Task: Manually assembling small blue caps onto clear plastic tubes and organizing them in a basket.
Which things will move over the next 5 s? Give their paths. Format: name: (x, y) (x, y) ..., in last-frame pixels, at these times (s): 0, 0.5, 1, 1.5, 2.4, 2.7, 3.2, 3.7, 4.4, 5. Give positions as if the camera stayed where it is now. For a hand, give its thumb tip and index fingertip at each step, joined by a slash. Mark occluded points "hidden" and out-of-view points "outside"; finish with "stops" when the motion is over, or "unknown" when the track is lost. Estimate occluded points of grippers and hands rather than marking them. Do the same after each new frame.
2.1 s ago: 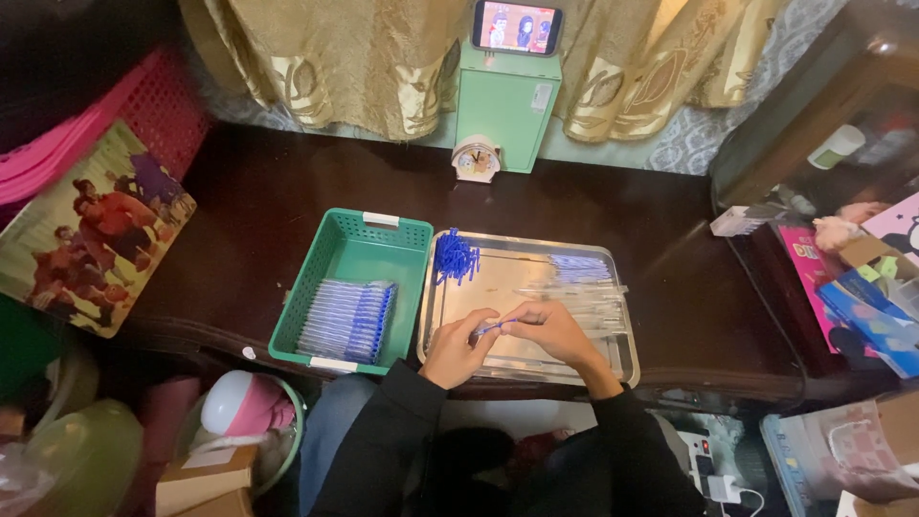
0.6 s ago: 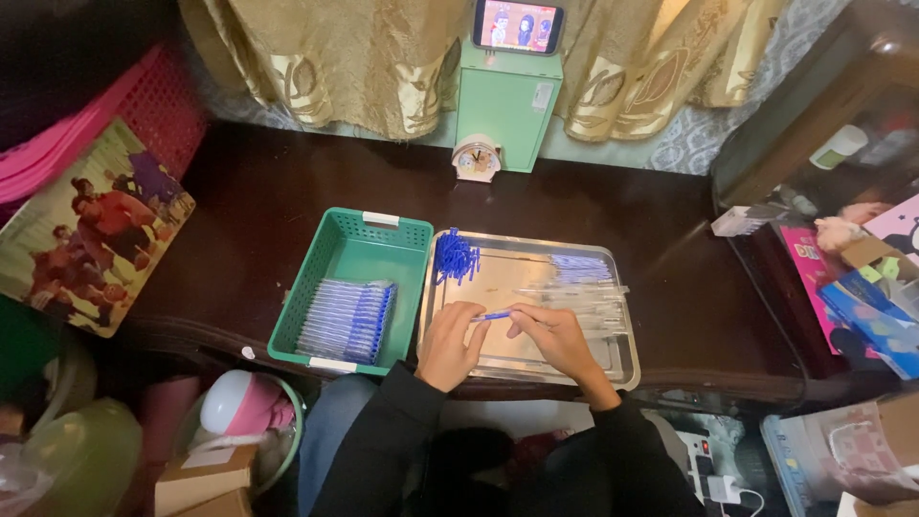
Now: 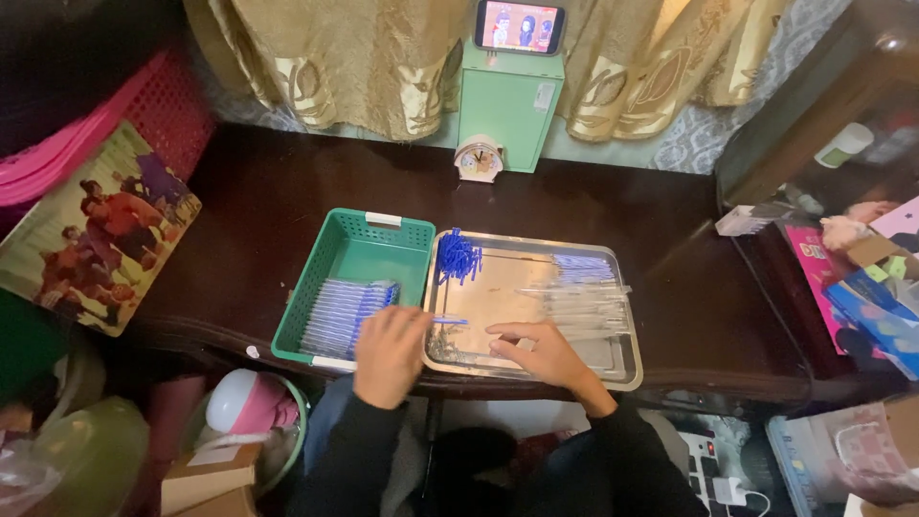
clear pen tube: (427, 320) (336, 316) (342, 318) (344, 319) (345, 318) (345, 318) (345, 318) hidden hidden hidden
blue pen cap: (451, 322) (365, 320) (368, 321) (367, 322) (368, 321) (368, 321) (368, 321) hidden hidden hidden
left hand: (419, 330)/(433, 318) (348, 325)/(347, 325) (348, 327)/(345, 330) (349, 325)/(347, 327) (349, 325)/(349, 325) (349, 324)/(349, 325) (344, 324)/(343, 324) (446, 330)/(444, 335) (558, 340)/(552, 337) (570, 340)/(564, 340)
right hand: (495, 348)/(485, 332) (496, 348)/(483, 341) (497, 344)/(487, 339) (501, 343)/(488, 335) (502, 341)/(490, 336) (502, 341)/(491, 336) (504, 341)/(492, 335) (530, 312)/(523, 304) (549, 305)/(543, 294) (549, 306)/(542, 298)

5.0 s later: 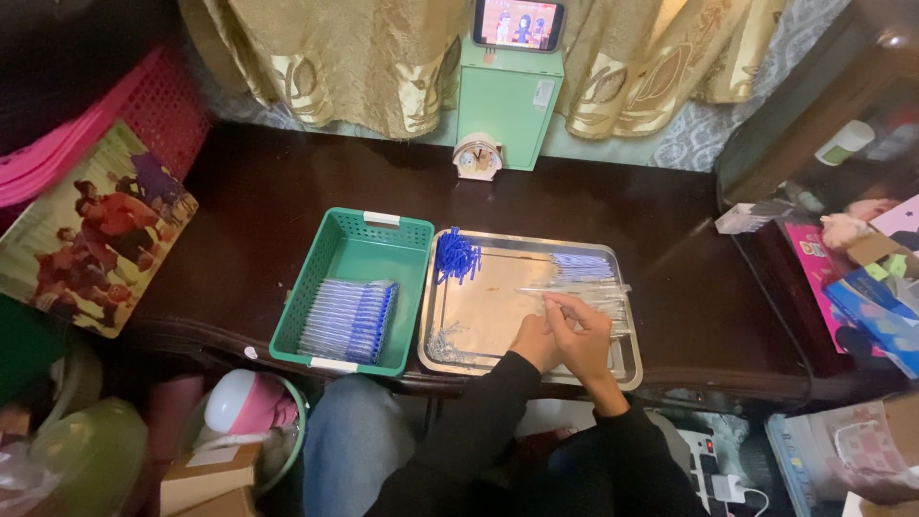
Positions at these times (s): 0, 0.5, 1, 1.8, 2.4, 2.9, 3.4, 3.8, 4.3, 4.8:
clear pen tube: hidden hidden (609, 333) (609, 341) (498, 316) (396, 294) (370, 297) stops
left hand: (567, 338)/(562, 338) (570, 338)/(568, 334) (569, 343)/(570, 336) (575, 349)/(576, 332) (542, 346)/(550, 333) (391, 322)/(372, 313) (355, 324)/(344, 314) (354, 325)/(343, 316) (354, 321)/(344, 316) (372, 309)/(346, 316)
right hand: (546, 304)/(539, 296) (545, 305)/(538, 297) (546, 304)/(539, 295) (546, 305)/(540, 298) (548, 302)/(541, 295) (545, 303)/(538, 296) (540, 303)/(532, 296) (540, 303)/(532, 297) (539, 305)/(531, 298) (529, 308)/(520, 303)

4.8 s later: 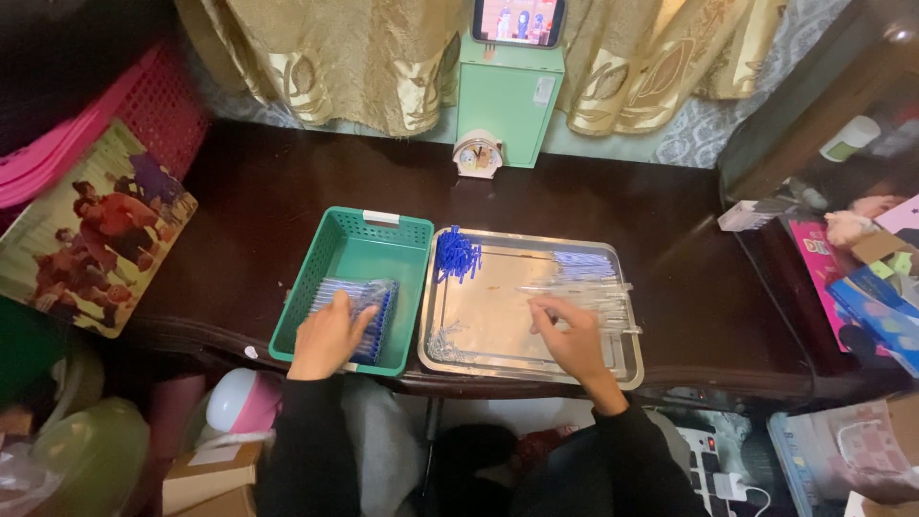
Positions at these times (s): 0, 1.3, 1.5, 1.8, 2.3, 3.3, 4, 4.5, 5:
clear pen tube: (368, 297) (479, 302) (480, 302) (479, 303) (471, 300) (477, 307) (484, 315) stops
small clear pen tip: hidden hidden hidden (475, 353) (479, 317) (488, 298) (504, 304) stops
left hand: (374, 310)/(348, 316) (481, 311)/(490, 299) (482, 311)/(490, 300) (480, 312)/(490, 301) (477, 308)/(485, 295) (478, 308)/(485, 304) (492, 321)/(495, 308) stops
right hand: (531, 309)/(523, 303) (480, 364)/(479, 356) (483, 364)/(480, 355) (483, 363)/(481, 357) (480, 337)/(481, 326) (491, 318)/(486, 305) (516, 302)/(515, 290) (511, 308)/(507, 296) (511, 305)/(503, 290)

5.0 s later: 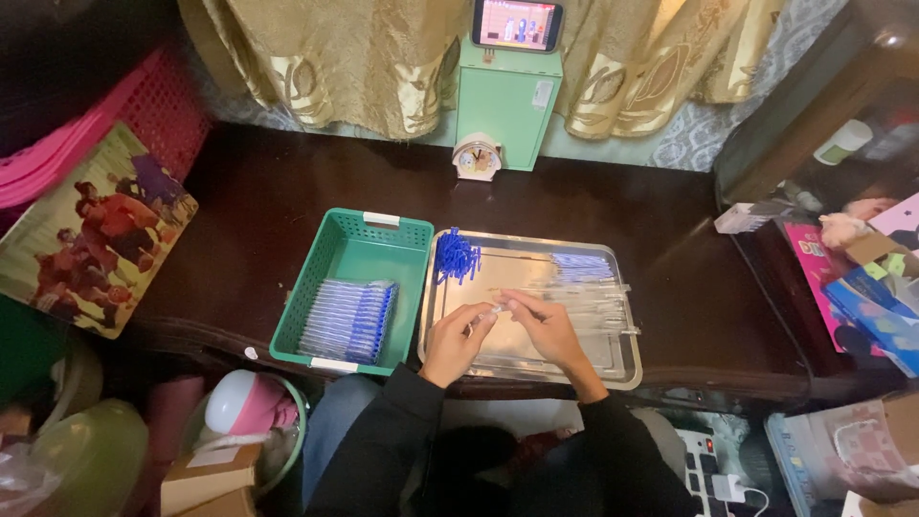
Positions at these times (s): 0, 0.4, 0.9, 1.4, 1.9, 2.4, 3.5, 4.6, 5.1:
thin pen ink refill: hidden hidden hidden hidden (587, 256) (584, 257) (531, 301) (522, 306) (513, 310)
right hand: (511, 305)/(503, 290) (567, 258)/(565, 251) (594, 266)/(595, 265) (601, 263)/(599, 261) (601, 262)/(594, 258) (599, 258)/(596, 256) (545, 308)/(536, 302) (532, 312)/(520, 304) (520, 312)/(518, 313)

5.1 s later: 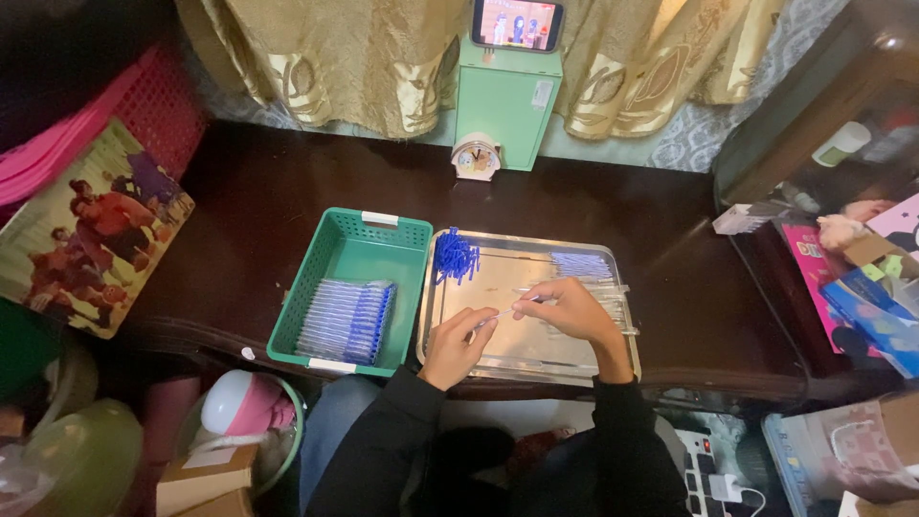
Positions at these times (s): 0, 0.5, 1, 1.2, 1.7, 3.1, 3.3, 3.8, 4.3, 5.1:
blue pen cap: hidden hidden hidden hidden hidden (484, 253) (486, 251) (500, 280) (499, 313) (507, 317)
right hand: (519, 312)/(517, 313) (515, 316)/(518, 316) (515, 309)/(513, 310) (511, 300)/(508, 302) (490, 270)/(488, 257) (484, 262)/(490, 255) (483, 255)/(495, 248) (501, 281)/(493, 265) (512, 316)/(511, 310) (514, 314)/(514, 318)

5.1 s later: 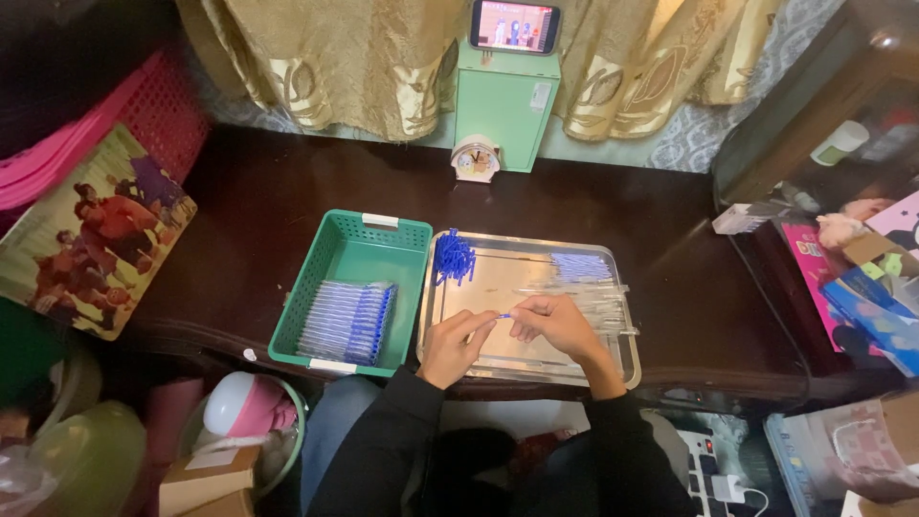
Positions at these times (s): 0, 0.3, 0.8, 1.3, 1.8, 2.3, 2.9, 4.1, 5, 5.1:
clear pen tube: (478, 326) (478, 327) (479, 331) (478, 332) (478, 332) (449, 331) (331, 314) (338, 318) stops
blue pen cap: (507, 316) (507, 318) (497, 325) (490, 328) (488, 328) (477, 331) (360, 317) stops
left hand: (492, 322)/(500, 316) (492, 325)/(501, 319) (495, 330)/(496, 315) (492, 331)/(496, 319) (497, 330)/(495, 320) (445, 337)/(461, 325) (330, 326)/(336, 327) stops
right hand: (514, 313)/(513, 318) (513, 316)/(512, 321) (507, 319)/(503, 319) (501, 325)/(493, 316) (502, 327)/(496, 317) (495, 341)/(488, 321) (503, 331)/(494, 319) (506, 332)/(496, 324) stops

